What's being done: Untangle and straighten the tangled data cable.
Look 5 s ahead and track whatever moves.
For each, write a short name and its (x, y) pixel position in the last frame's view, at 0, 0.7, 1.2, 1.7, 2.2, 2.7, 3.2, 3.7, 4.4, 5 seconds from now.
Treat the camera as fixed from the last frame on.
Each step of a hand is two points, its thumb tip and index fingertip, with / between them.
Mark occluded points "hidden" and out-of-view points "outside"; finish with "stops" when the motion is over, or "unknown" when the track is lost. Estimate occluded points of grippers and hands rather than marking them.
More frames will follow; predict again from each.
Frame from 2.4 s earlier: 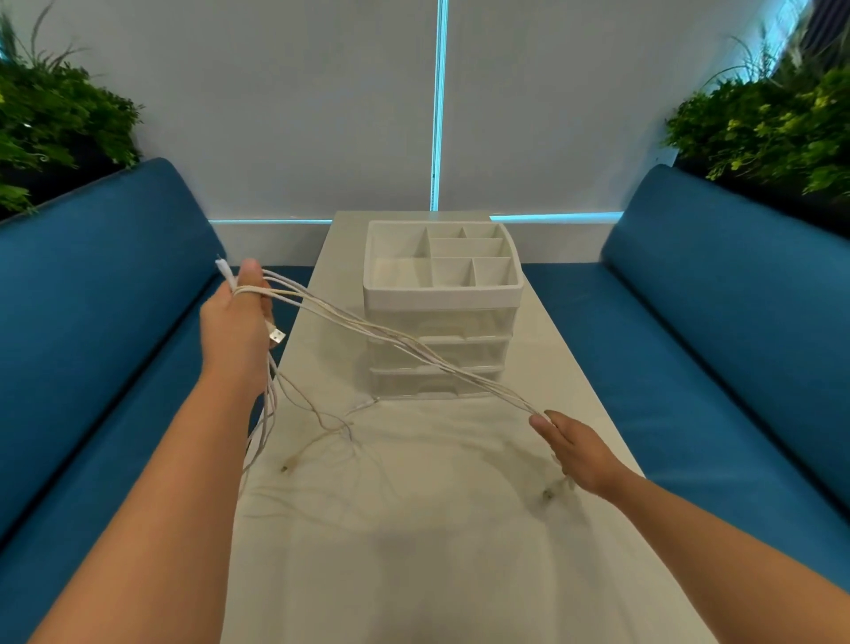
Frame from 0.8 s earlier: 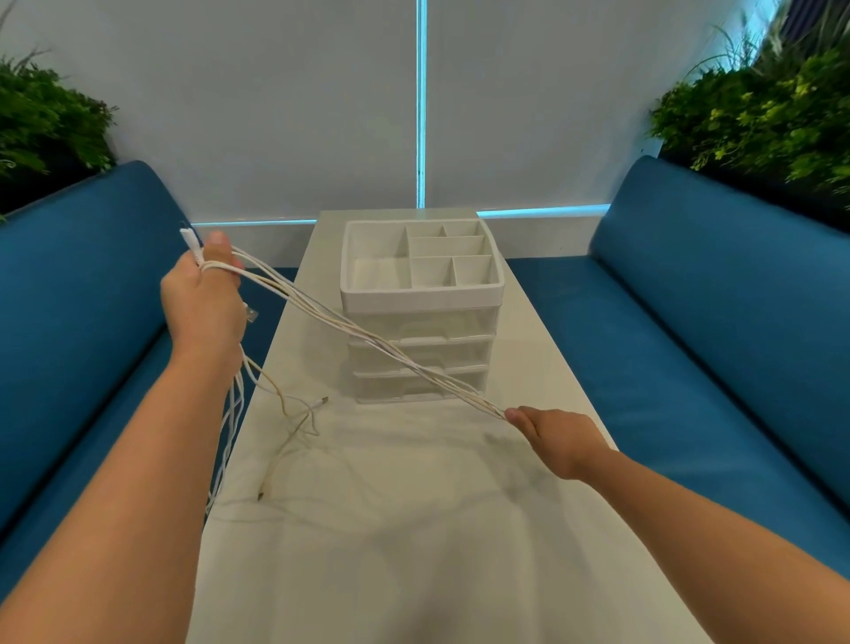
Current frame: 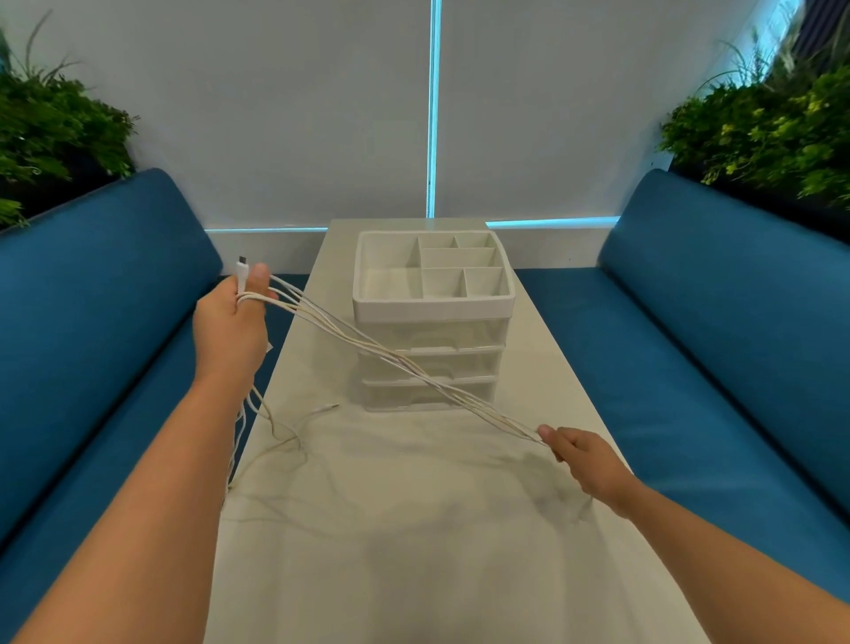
bundle of white data cables: (361, 343) (359, 357) (362, 346) (381, 343) (383, 335) (383, 335) (409, 348) (410, 351) (407, 331) (401, 325)
left hand: (257, 259)/(275, 298) (261, 264)/(275, 305) (271, 238)/(291, 279) (292, 229)/(313, 269) (284, 217)/(302, 261) (332, 236)/(344, 284) (380, 292)/(390, 327) (392, 297)/(393, 327) (394, 313)/(400, 328) (406, 328)/(397, 347)
right hand: (538, 426)/(567, 458) (534, 469)/(559, 502) (525, 458)/(545, 493) (522, 452)/(540, 481) (541, 444)/(551, 478) (522, 467)/(527, 479) (371, 281)/(356, 294) (390, 304)/(387, 333) (384, 337)/(391, 316) (407, 319)/(385, 309)

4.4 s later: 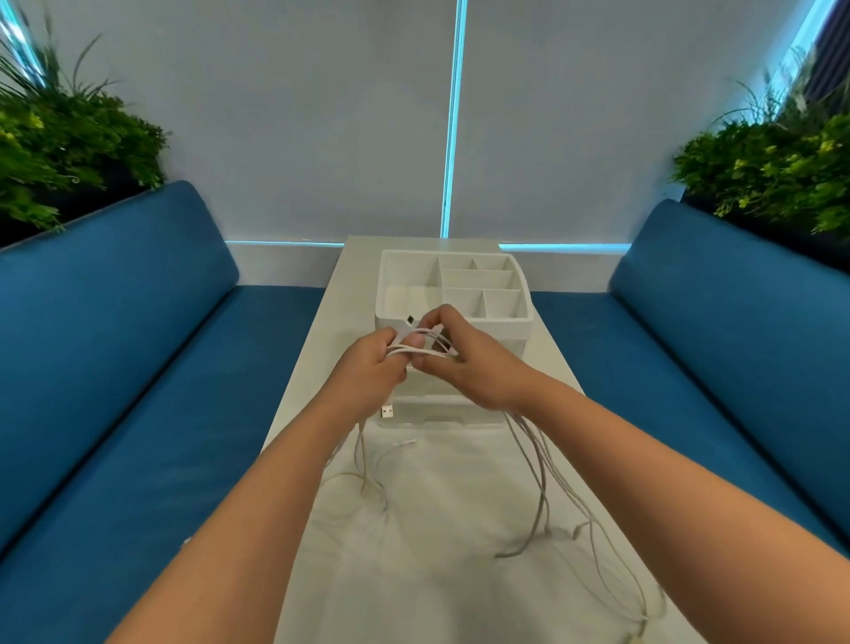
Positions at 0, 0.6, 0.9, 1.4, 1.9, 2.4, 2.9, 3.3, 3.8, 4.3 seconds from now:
bundle of white data cables: (432, 349) (425, 343) (422, 354) (433, 338) (427, 342) (448, 347) (453, 366) (490, 412) (446, 367) (479, 361)
left hand: (419, 331)/(424, 346) (430, 346)/(419, 364) (435, 365)/(433, 377) (432, 349)/(426, 371) (432, 344)/(427, 362) (435, 373)/(416, 394) (412, 367)/(391, 392) (430, 349)/(420, 370) (429, 379)/(405, 399) (415, 394)/(398, 408)
right hand: (410, 354)/(417, 334) (432, 337)/(410, 326) (428, 346)/(405, 341) (439, 343)/(433, 326) (433, 346)/(427, 360) (457, 309)/(477, 340) (495, 354)/(514, 392) (425, 315)/(439, 377) (437, 378)/(477, 378) (483, 363)/(517, 364)

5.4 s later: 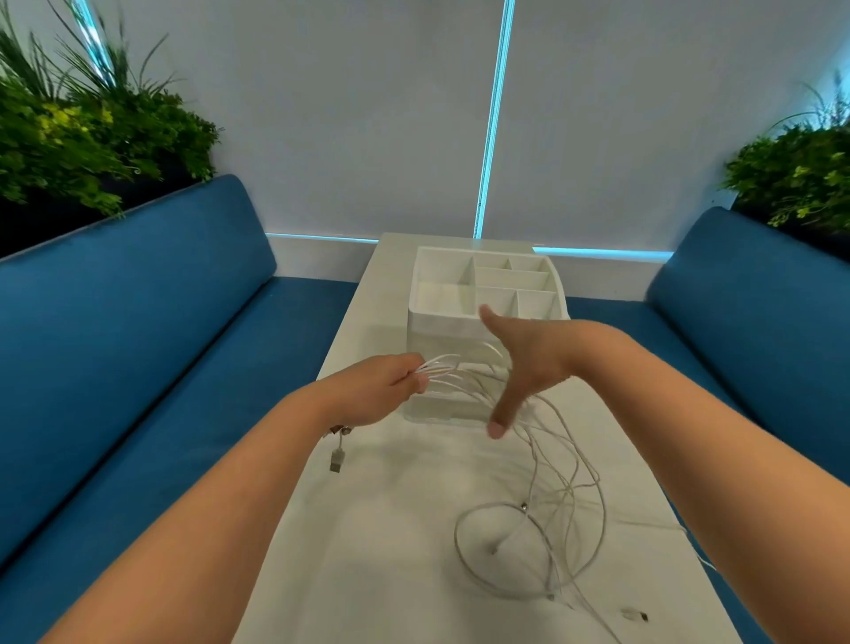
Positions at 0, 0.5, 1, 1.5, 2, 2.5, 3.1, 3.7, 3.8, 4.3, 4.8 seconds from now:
bundle of white data cables: (531, 428) (507, 417) (504, 428) (525, 418) (527, 423) (532, 442) (559, 458) (561, 460) (561, 458) (548, 455) (552, 459)
left hand: (428, 374)/(415, 394) (423, 374)/(414, 388) (414, 380)/(407, 397) (423, 373)/(418, 386) (424, 373)/(419, 388) (440, 372)/(437, 390) (422, 361)/(446, 371) (418, 339)/(434, 375) (405, 343)/(415, 384) (450, 347)/(438, 383) (455, 408)/(440, 420)
right hand: (491, 431)/(477, 305) (431, 387)/(441, 396) (461, 356)/(454, 317) (435, 362)/(452, 379) (474, 356)/(481, 374) (429, 395)/(430, 378) (448, 380)/(469, 397) (453, 374)/(462, 391) (461, 367)/(472, 386) (445, 395)/(459, 409) (462, 413)/(467, 422)

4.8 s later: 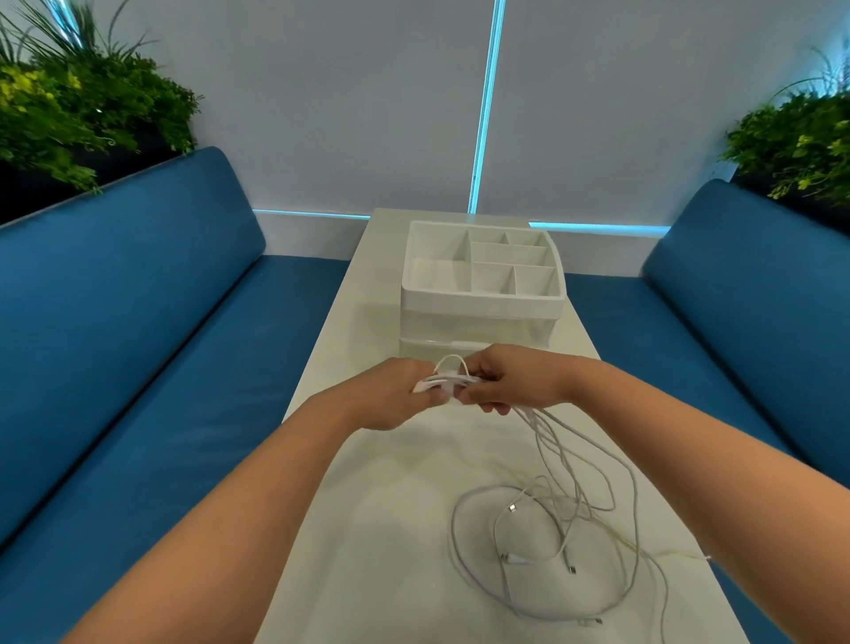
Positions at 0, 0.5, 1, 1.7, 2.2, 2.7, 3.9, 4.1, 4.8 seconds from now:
bundle of white data cables: (550, 438) (581, 424) (567, 455) (585, 469) (586, 465) (604, 460) (587, 466) (597, 464) (588, 487)
left hand: (451, 388)/(436, 400) (447, 394)/(412, 407) (419, 398)/(402, 395) (430, 417)/(440, 437) (431, 424)/(421, 449) (430, 399)/(406, 434) (409, 389)/(370, 408) (411, 399)/(376, 416) (389, 372)/(356, 393)
right hand: (458, 394)/(463, 402) (521, 409)/(515, 387) (447, 383)/(468, 409) (469, 415)/(487, 441) (489, 424)/(493, 450) (494, 410)/(509, 442) (513, 428)/(516, 457) (510, 420)/(536, 444) (517, 427)/(527, 465)

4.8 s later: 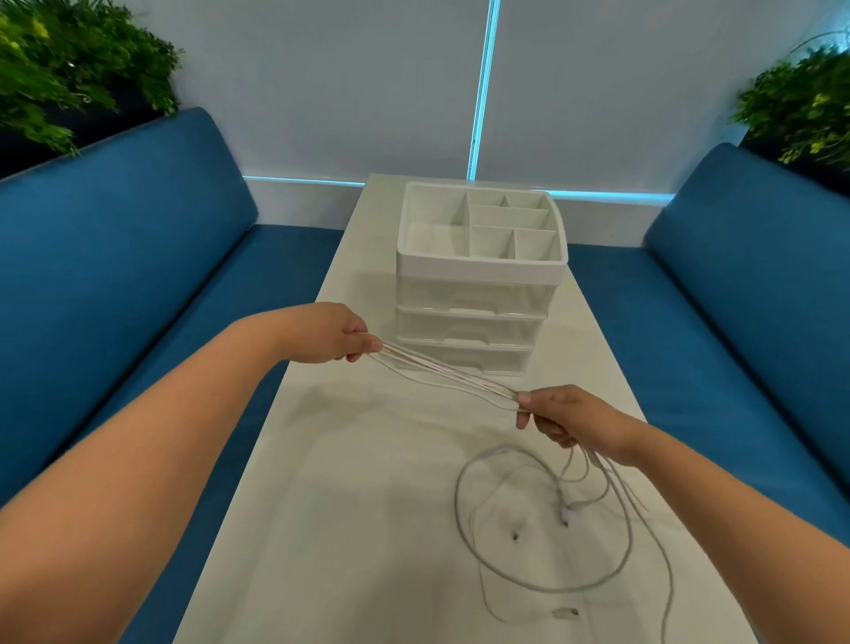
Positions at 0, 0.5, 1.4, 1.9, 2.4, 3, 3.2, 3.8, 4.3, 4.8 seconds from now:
bundle of white data cables: (584, 451) (508, 407) (517, 429) (504, 435) (447, 384) (469, 394) (480, 401) (486, 413) (495, 406) (497, 394)
left hand: (385, 338)/(351, 360) (386, 328)/(351, 347) (426, 350)/(395, 369) (426, 330)/(390, 370) (396, 350)/(363, 374) (393, 346)/(364, 372) (374, 324)/(348, 353) (372, 324)/(345, 352) (353, 315)/(325, 344) (351, 309)/(321, 339)
right hand: (515, 394)/(524, 430) (501, 400)/(528, 439) (419, 392)/(419, 360) (410, 360)/(395, 381) (448, 382)/(477, 410) (472, 393)/(502, 427) (483, 399)/(488, 434) (491, 414)/(498, 441) (504, 409)/(509, 438) (508, 399)/(538, 430)

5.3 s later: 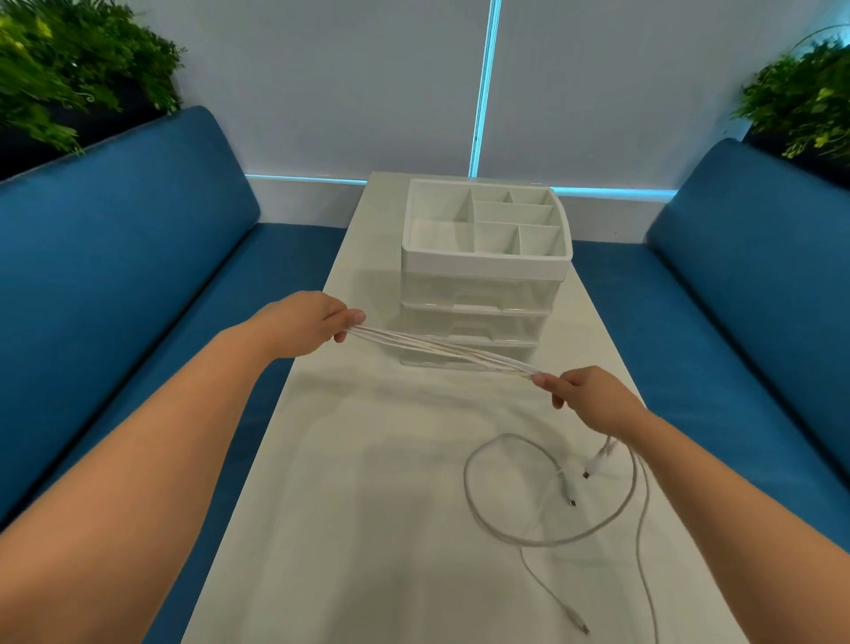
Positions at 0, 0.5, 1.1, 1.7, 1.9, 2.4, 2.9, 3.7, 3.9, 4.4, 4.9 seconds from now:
bundle of white data cables: (511, 367) (515, 354) (518, 319) (488, 327) (513, 356) (532, 429) (471, 393) (471, 394) (470, 378) (463, 402) (461, 380)
left hand: (362, 309)/(336, 340) (363, 327)/(340, 359) (360, 347)/(352, 383) (453, 299)/(466, 278) (518, 267)/(518, 305) (544, 357)/(504, 362) (517, 391)/(475, 415) (462, 388)/(460, 404) (450, 372)/(453, 387) (449, 394)/(449, 407) (435, 367)/(435, 382)
right hand: (535, 371)/(559, 408) (555, 350)/(573, 384) (562, 299)/(578, 333) (489, 313)/(516, 338) (474, 328)/(458, 339) (487, 399)/(488, 411) (486, 407)/(506, 424) (476, 398)/(500, 408) (480, 392)/(492, 411) (471, 399)/(474, 415) (473, 390)/(488, 401)

